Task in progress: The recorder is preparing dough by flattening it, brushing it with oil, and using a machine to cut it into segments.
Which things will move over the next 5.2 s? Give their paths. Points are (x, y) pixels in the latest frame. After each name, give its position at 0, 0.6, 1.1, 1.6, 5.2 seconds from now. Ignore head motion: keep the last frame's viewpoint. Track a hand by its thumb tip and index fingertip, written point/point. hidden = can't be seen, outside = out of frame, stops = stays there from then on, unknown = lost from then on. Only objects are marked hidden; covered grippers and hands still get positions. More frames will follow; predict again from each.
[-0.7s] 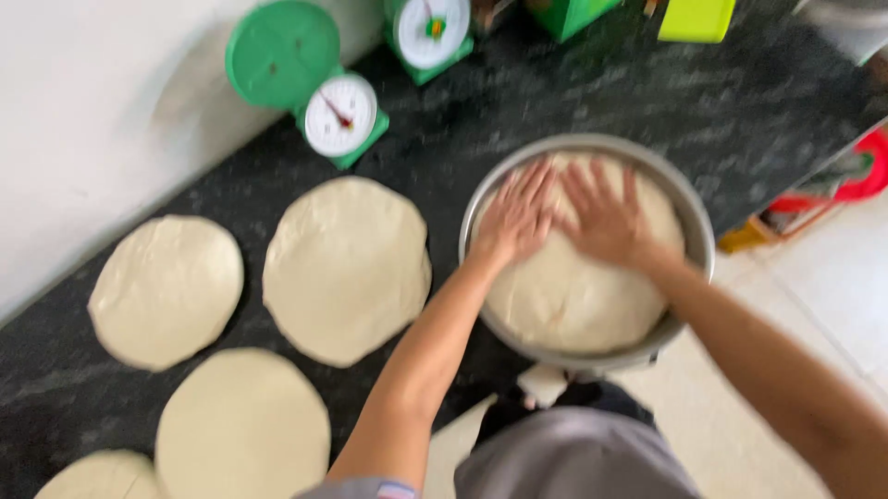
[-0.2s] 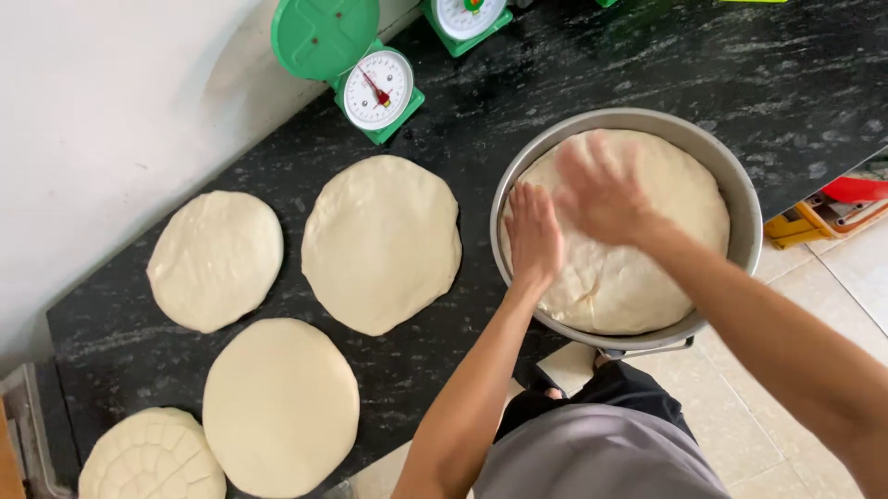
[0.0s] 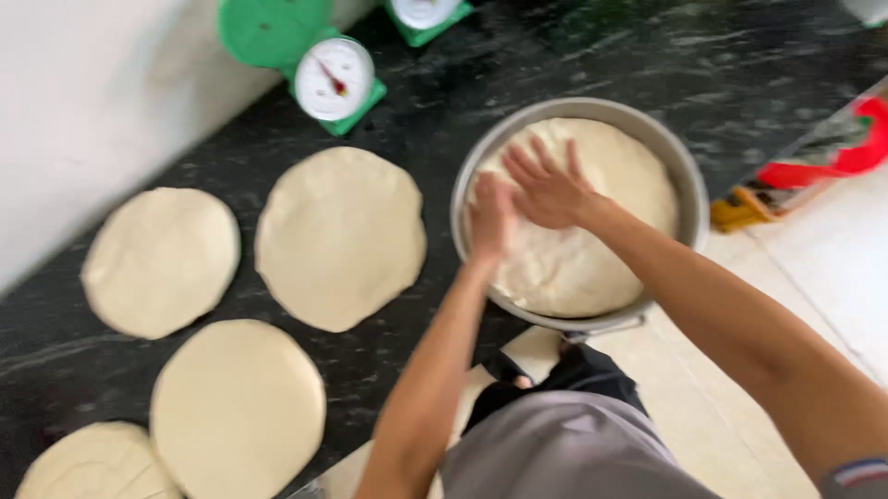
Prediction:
round metal pan of dough: (579, 216) (600, 195) (608, 194) (628, 177) outside
left hand: (510, 195)/(495, 182) (442, 185)/(450, 180) (463, 203)/(458, 203) (504, 208)/(491, 209) unknown
right hand: (511, 202)/(506, 157) (489, 263)/(469, 221) (544, 180)/(525, 133) (559, 185)/(535, 148) outside/(876, 16)

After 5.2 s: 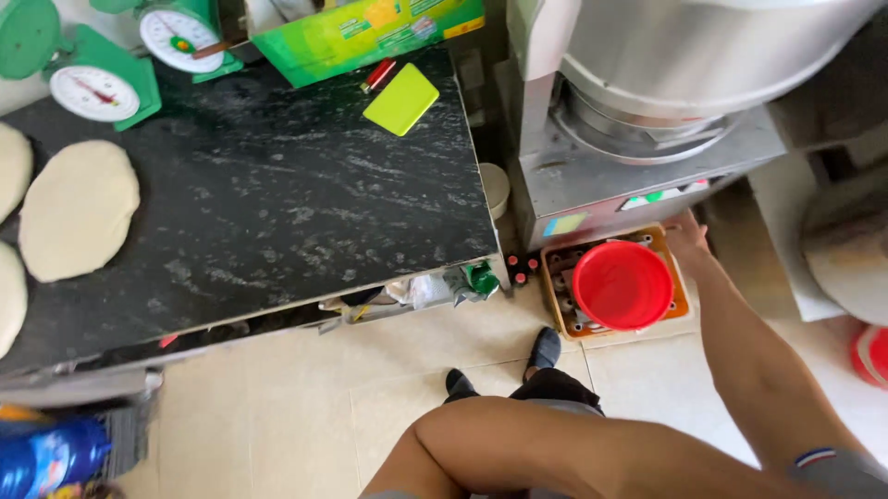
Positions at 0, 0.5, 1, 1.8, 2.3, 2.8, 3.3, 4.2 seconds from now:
round metal pan of dough: (645, 133) (645, 133) (645, 133) (645, 133) (645, 133) (645, 133) (645, 133) (684, 151)
right hand: (674, 224)/(666, 209) (642, 241)/(639, 216) (621, 241)/(618, 216) (644, 233)/(638, 209) (689, 215)/(688, 197) (716, 165)/(706, 158) (719, 143)/(696, 146) (744, 192)/(726, 198)

